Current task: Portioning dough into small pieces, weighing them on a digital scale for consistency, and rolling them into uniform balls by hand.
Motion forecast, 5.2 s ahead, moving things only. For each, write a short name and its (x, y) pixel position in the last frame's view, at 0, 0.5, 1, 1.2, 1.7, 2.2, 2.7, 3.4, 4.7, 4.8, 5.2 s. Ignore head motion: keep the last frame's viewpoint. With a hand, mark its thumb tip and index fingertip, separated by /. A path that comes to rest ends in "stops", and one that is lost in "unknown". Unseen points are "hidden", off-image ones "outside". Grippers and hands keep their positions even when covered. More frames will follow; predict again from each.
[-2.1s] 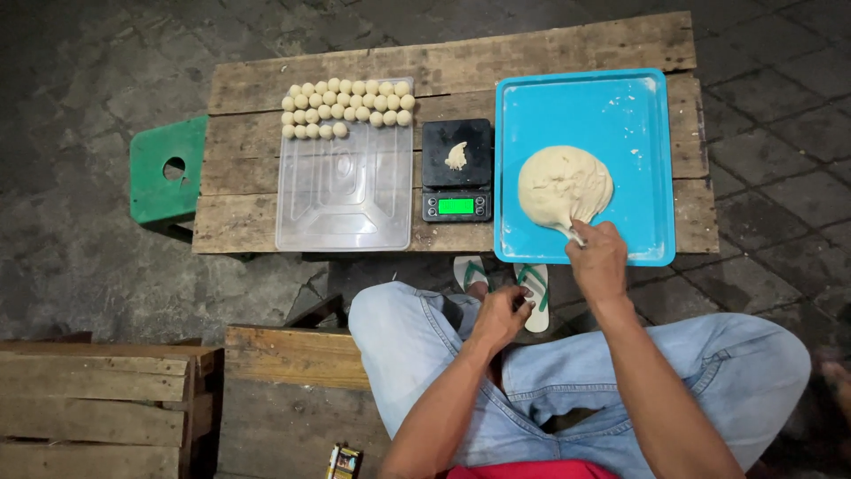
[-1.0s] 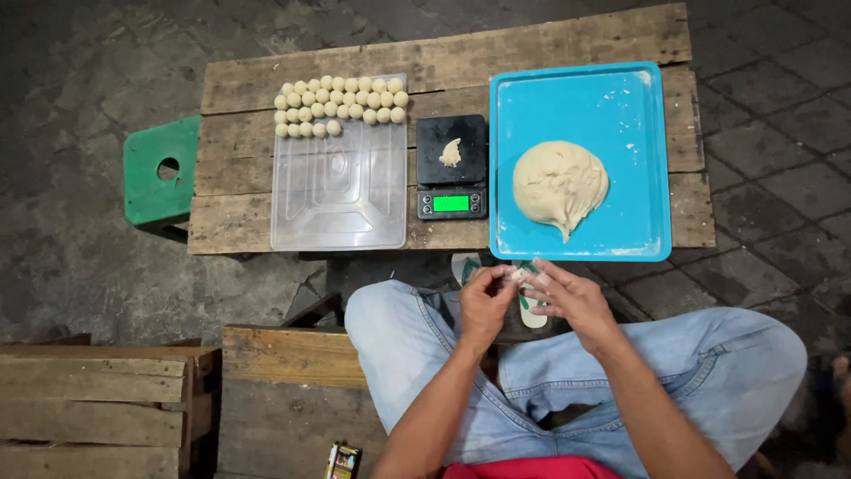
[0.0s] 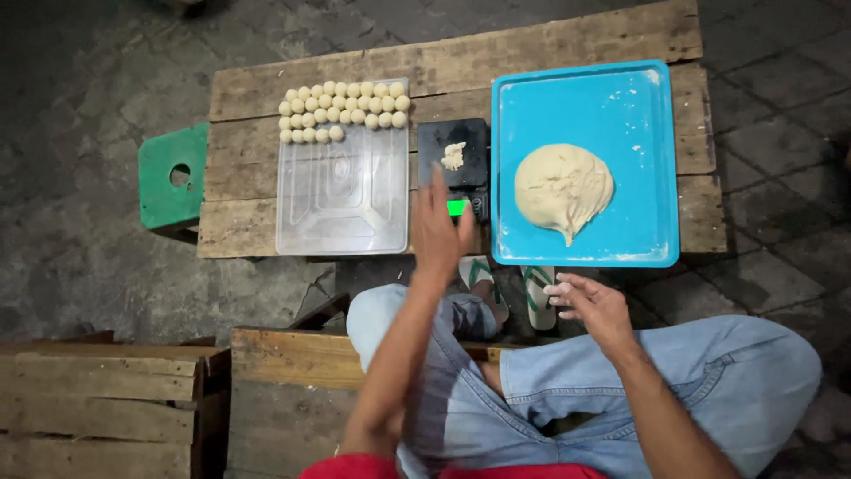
small dough ball: (453, 157) (453, 157) (453, 157) (453, 157) (455, 154) (527, 289) (521, 329) (514, 352) (497, 344) (502, 342) hidden
left hand: (467, 207)/(443, 176) (518, 308)/(511, 297) (503, 288)/(503, 281) (453, 234)/(450, 234) (453, 164)/(447, 149) (527, 299)/(518, 280) (514, 340)/(511, 320) (512, 368)/(510, 346) (499, 346)/(508, 308) (492, 332)/(512, 312) (469, 336)/(557, 340)
right hand: (562, 288)/(559, 279) (562, 288)/(561, 281) (556, 288)/(559, 284) (556, 287)/(559, 285) (554, 290)/(556, 287) (532, 299)/(544, 268) (532, 332)/(538, 318) (534, 373)/(536, 324) (503, 362)/(510, 348) (498, 377)/(497, 354) (487, 390)/(475, 335)

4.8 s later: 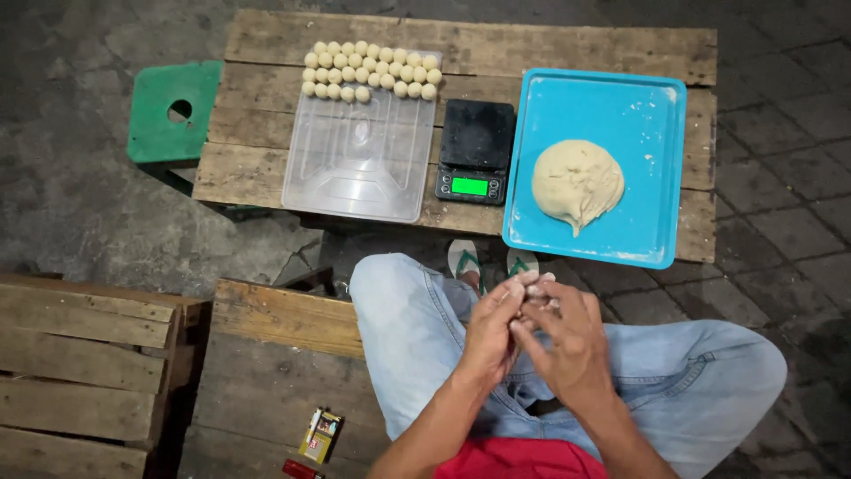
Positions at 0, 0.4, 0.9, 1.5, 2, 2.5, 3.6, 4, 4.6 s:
small dough ball: (529, 295) hidden hidden hidden (571, 324) (569, 324) (489, 308) hidden hidden
left hand: (518, 288)/(535, 273) (498, 287)/(581, 296) (472, 286)/(543, 257) (465, 280)/(500, 246) outside/(125, 121) unknown
right hand: (520, 329)/(522, 307) (522, 329)/(520, 274) (489, 370)/(470, 298) (508, 336)/(506, 286) (574, 305)/(570, 265) (572, 306)/(565, 265) (502, 316)/(497, 252) (484, 303)/(470, 243) (477, 327)/(468, 266)

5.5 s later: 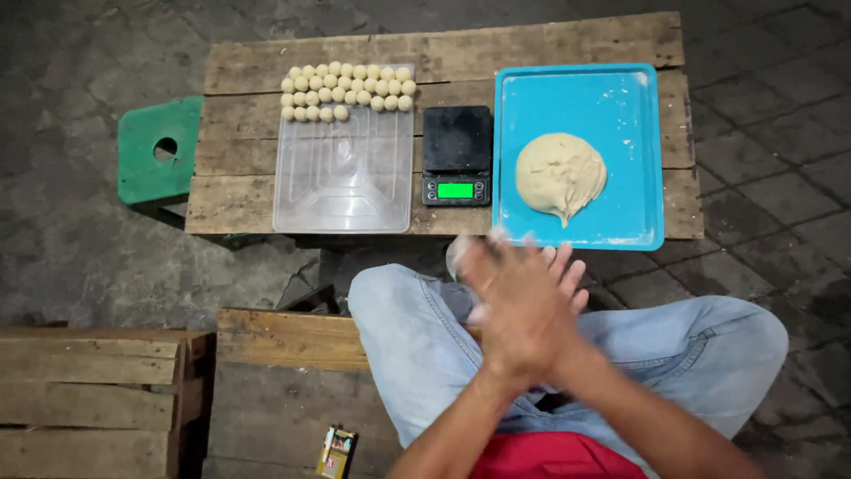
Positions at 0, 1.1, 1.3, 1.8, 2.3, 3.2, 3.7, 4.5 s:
small dough ball: hidden hidden hidden hidden (434, 227) (377, 104) stops
left hand: (520, 289)/(549, 251) (489, 290)/(525, 265) (485, 299)/(516, 254) (472, 276)/(496, 246) (452, 234)/(444, 210) (376, 115)/(365, 91) (371, 122)/(376, 103) (570, 250)/(567, 219)
right hand: (478, 331)/(464, 278) (506, 317)/(498, 259) (472, 344)/(457, 290) (478, 326)/(465, 277) (619, 265)/(607, 255) (620, 241)/(605, 246) (620, 239)/(604, 245) (617, 221)/(618, 212)

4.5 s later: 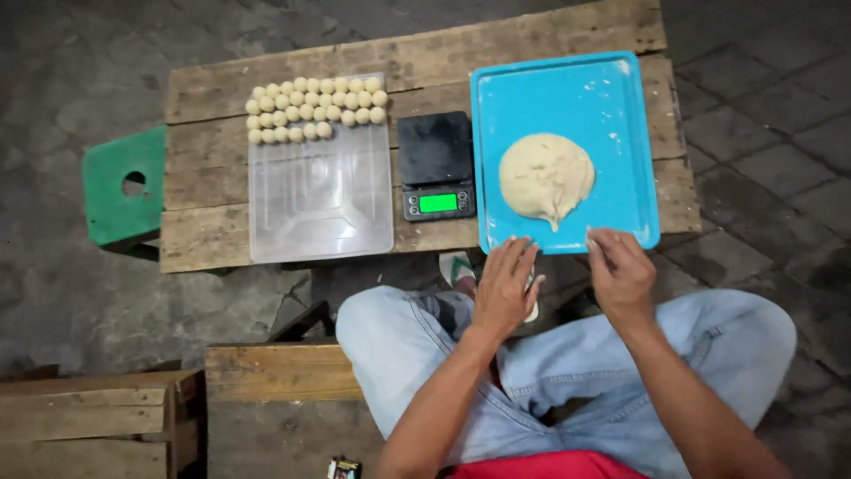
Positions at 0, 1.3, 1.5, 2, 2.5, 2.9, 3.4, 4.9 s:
irregular dough piece: hidden hidden hidden (550, 239) (571, 270) (527, 287) (523, 277) (432, 171)
left hand: (544, 275)/(538, 243) (533, 272)/(548, 256) (533, 268)/(550, 256) (534, 263)/(546, 254) (538, 266)/(546, 257) (549, 287)/(533, 262) (528, 267)/(518, 250) (444, 209)/(440, 208)
right hand: (589, 242)/(589, 234) (543, 223)/(549, 201) (538, 232)/(545, 204) (543, 238)/(544, 227) (577, 261)/(581, 249) (576, 268)/(546, 267) (550, 281)/(553, 273) (593, 282)/(598, 279)

